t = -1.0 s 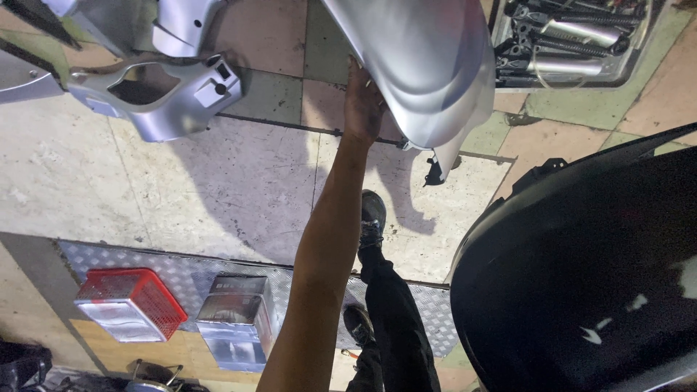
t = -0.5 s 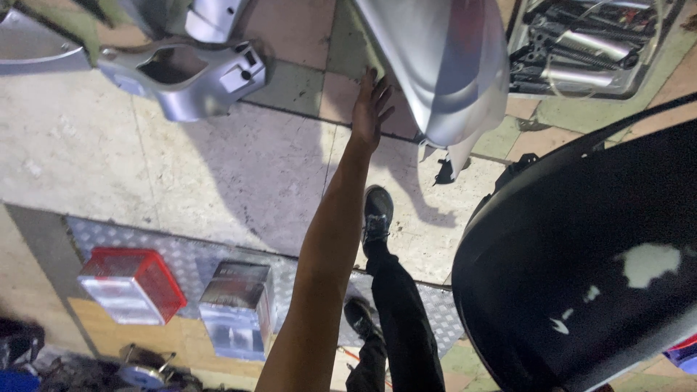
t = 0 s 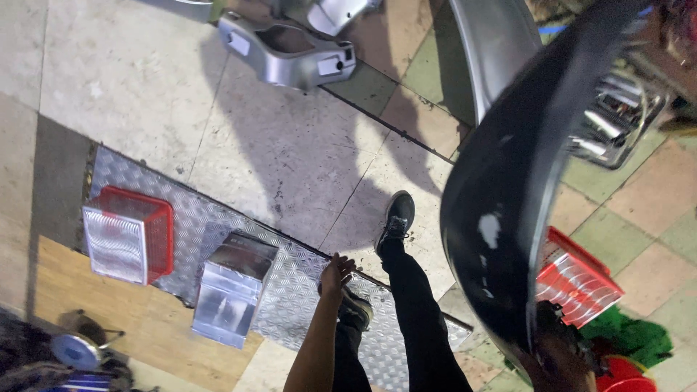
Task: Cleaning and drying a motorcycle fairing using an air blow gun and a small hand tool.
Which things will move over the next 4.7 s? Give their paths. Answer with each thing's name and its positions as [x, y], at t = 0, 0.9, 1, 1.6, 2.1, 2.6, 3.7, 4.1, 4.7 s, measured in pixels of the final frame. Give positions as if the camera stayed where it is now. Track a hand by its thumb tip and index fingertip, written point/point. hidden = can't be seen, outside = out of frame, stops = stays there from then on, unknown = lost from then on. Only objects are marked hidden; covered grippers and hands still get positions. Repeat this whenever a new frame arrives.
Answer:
black motorcycle fairing: [517, 185] [150, 306] [143, 313] [156, 280] [179, 270] [128, 293] [165, 268] [164, 287] [201, 258]
left hand: [336, 252]/[348, 256] outside/[163, 386] outside [125, 365]/[155, 350] [139, 348]/[165, 339] [192, 344]/[185, 340] [153, 242]/[154, 240] [179, 264]/[177, 261] [215, 285]/[226, 281]
right hand: [514, 356]/[515, 344] [149, 361]/[149, 345] [131, 353]/[134, 336] [133, 277]/[144, 262] [166, 252]/[172, 242] [34, 322]/[39, 311] [174, 329]/[171, 328] [133, 334]/[120, 327] [117, 289]/[98, 289]

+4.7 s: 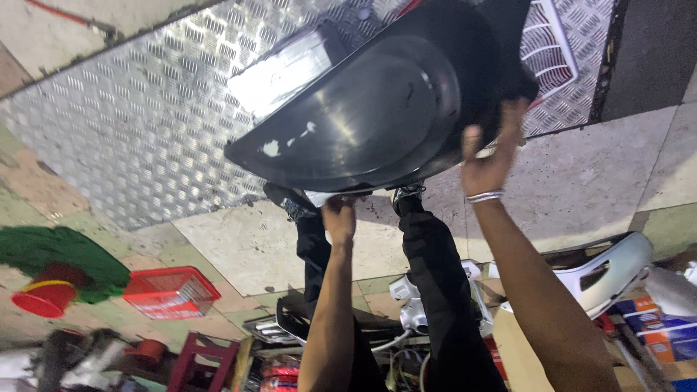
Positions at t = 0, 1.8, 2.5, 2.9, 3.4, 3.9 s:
black motorcycle fairing: [392, 103] [450, 89] [428, 95] stops
left hand: [354, 192]/[346, 190] outside/[429, 15] [376, 255]/[373, 240] [264, 352]/[268, 342] [214, 368]/[216, 355] [2, 366]/[24, 367]

